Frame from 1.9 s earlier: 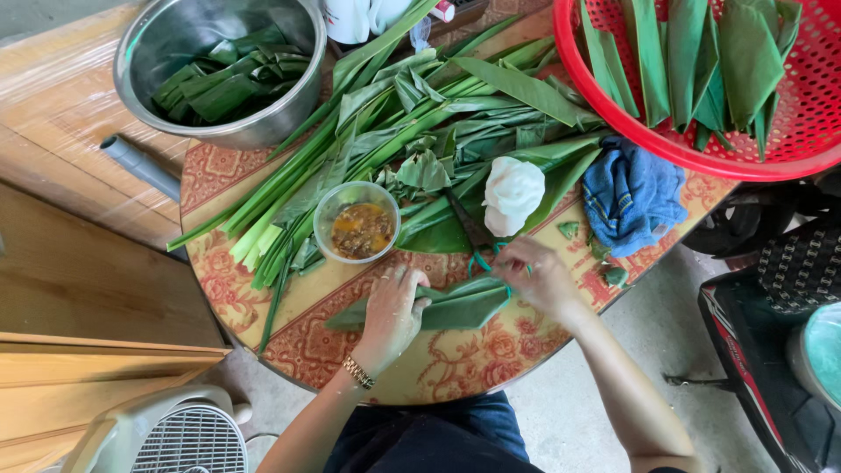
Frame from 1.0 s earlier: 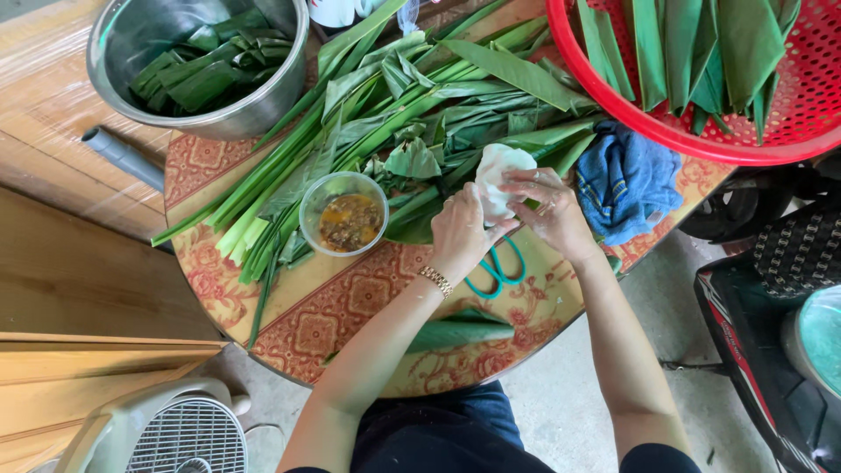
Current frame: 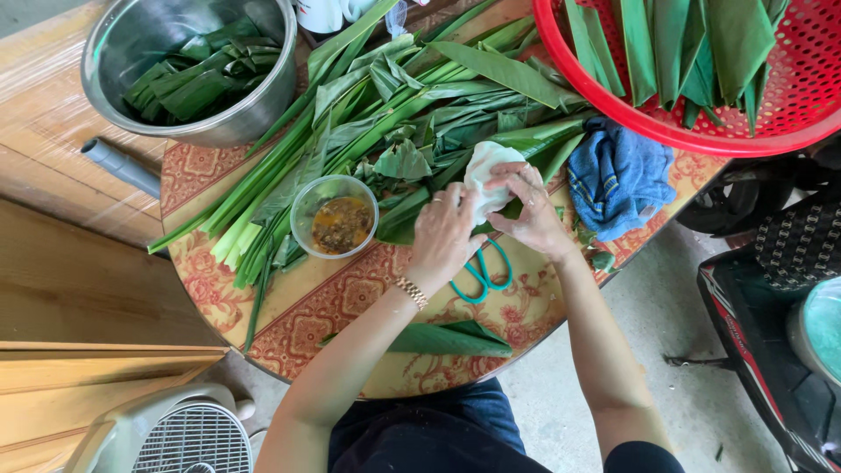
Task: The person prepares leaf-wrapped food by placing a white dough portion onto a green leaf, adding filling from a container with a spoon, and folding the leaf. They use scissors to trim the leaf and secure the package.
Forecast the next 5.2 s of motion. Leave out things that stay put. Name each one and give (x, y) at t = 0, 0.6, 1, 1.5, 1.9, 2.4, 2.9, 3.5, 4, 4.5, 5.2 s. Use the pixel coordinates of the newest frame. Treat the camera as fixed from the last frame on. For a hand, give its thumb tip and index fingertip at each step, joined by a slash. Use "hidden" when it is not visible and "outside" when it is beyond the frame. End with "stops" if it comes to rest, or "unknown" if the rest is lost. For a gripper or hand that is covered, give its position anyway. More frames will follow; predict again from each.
broad green wrapping leaf: (428, 339) (428, 339) (428, 339) (428, 339) (428, 339) (428, 339) (429, 337) (387, 317) (390, 314) (388, 315) (381, 305)
small white dough portion: hidden (467, 207) (467, 216) (431, 248) (425, 268) (425, 300) (494, 306) (402, 307) (393, 313) (393, 315) (382, 302)
left hand: (482, 238)/(473, 197) (476, 216)/(469, 203) (473, 220)/(479, 203) (431, 248)/(426, 235) (417, 276)/(425, 257) (407, 291)/(408, 279) (421, 353)/(412, 330) (372, 305)/(360, 287) (393, 331)/(388, 323) (384, 342)/(382, 329) (374, 328)/(380, 314)
right hand: (489, 220)/(488, 189) (476, 223)/(470, 198) (482, 210)/(478, 184) (439, 267)/(435, 237) (448, 254)/(444, 262) (425, 297)/(433, 292) (494, 301)/(501, 295) (398, 300)/(400, 286) (412, 310)/(407, 296) (417, 337)/(398, 316) (403, 325)/(383, 309)

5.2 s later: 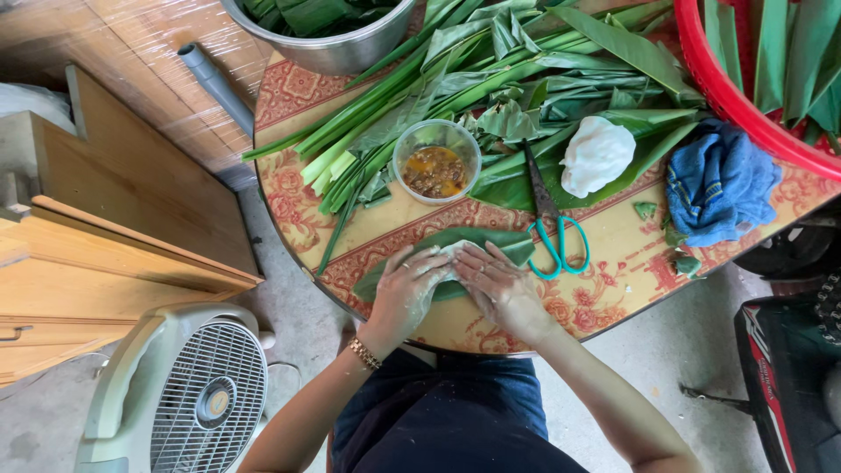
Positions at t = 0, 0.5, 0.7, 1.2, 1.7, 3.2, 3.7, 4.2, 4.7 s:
broad green wrapping leaf: (444, 264) (446, 258) (449, 250) (443, 244) (445, 246) stops
small white dough portion: (453, 259) (463, 253) (463, 248) (459, 242) (460, 245) stops
left hand: (439, 282)/(449, 270) (442, 269)/(441, 262) stops
right hand: (468, 286)/(454, 265) (490, 239)/(480, 228) (459, 183)/(445, 171) (439, 188)/(431, 177) (435, 199)/(424, 183) (483, 276)/(474, 254) (449, 185)/(442, 174) (423, 206)/(420, 197) (427, 206)/(419, 195)

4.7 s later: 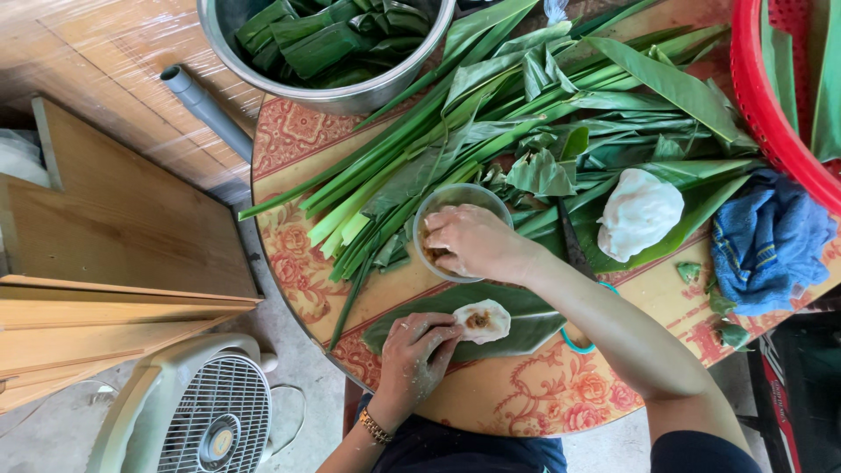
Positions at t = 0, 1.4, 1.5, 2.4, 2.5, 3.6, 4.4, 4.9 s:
right hand: (441, 263)/(432, 249) (492, 323)/(486, 311) (491, 323)/(485, 310) (515, 332)/(504, 322) (516, 299)/(509, 288) (473, 246)/(460, 231) stops

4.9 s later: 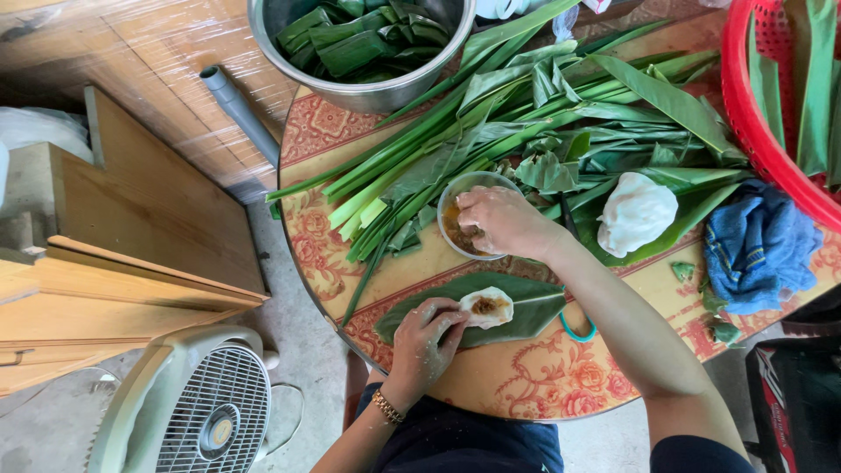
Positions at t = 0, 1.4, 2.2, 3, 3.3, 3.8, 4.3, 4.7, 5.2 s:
broad green wrapping leaf: (472, 310) (467, 310) (485, 323) (494, 322) (495, 322) (500, 323) (494, 337) stops
left hand: (463, 324)/(462, 316) (462, 325)/(462, 316) (466, 334)/(474, 315) (472, 332)/(480, 313) (468, 328)/(487, 307) (468, 339)/(484, 307) (476, 324)/(485, 312) (491, 315)/(486, 290) (488, 320)/(481, 306)
right hand: (478, 245)/(467, 230) (489, 312)/(490, 302) (518, 314)/(525, 307) (496, 340)/(495, 332) (495, 346)/(495, 337) (488, 335)/(493, 329) (491, 335)/(503, 324) (502, 317)/(517, 309) (508, 313)/(505, 304)

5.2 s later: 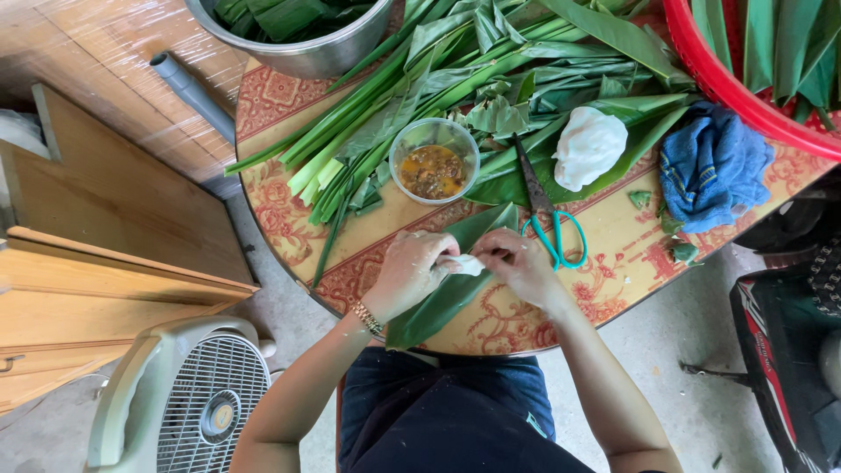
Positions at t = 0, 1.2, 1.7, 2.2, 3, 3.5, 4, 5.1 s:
left hand: (460, 267)/(453, 254) (450, 285)/(448, 270) (459, 294)/(453, 270) (449, 304)/(445, 280) (440, 292)/(432, 266) (459, 299)/(450, 259) (456, 285)/(456, 253) (455, 288)/(455, 255)
right hand: (482, 260)/(478, 253) (466, 278)/(457, 260) (478, 281)/(467, 263) (467, 306)/(449, 276) (480, 294)/(474, 259) (484, 302)/(482, 263) (554, 123)/(551, 116) (599, 80)/(594, 61)

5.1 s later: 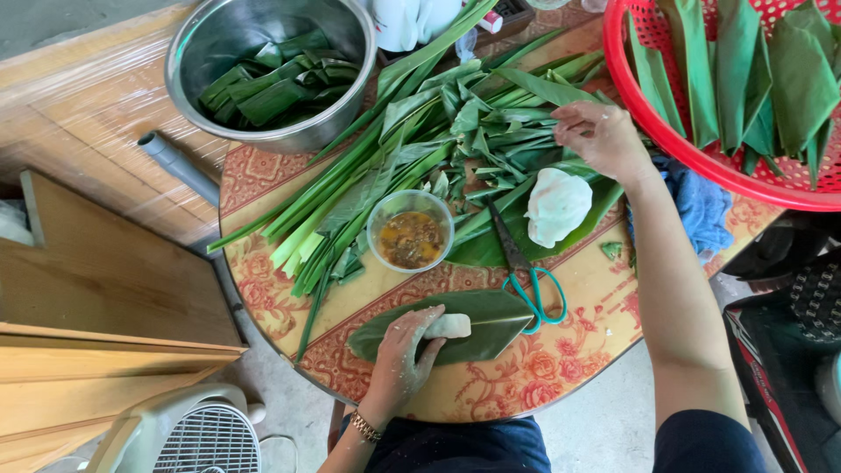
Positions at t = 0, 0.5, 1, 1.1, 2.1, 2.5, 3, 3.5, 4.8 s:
broad green wrapping leaf: (442, 327) (457, 331) (457, 331) (457, 331) (457, 331) (457, 331) (457, 331) (456, 315) (439, 329)
teal-handled scissors: (518, 261) (518, 261) (516, 257) (518, 254) (514, 245) (523, 260) (533, 248) (538, 258) (550, 271)
bunch of long narrow green leaves: (360, 126) (360, 126) (360, 126) (360, 126) (358, 131) (340, 128) (355, 137) (356, 152) (345, 108)
left hand: (441, 341)/(439, 310) (415, 319)/(411, 291) (363, 187)/(363, 173) (349, 177)/(351, 166) (318, 161)/(321, 150) (303, 159)/(302, 151) (315, 173)/(314, 160) (486, 317)/(492, 281) (322, 132)/(346, 101)
right hand: (562, 136)/(555, 119) (526, 292)/(533, 259) (525, 285)/(536, 243) (524, 280)/(538, 237) (527, 269)/(542, 244) (520, 279)/(546, 258) (527, 273)/(545, 249) (517, 279)/(555, 243) (545, 296)/(497, 250)

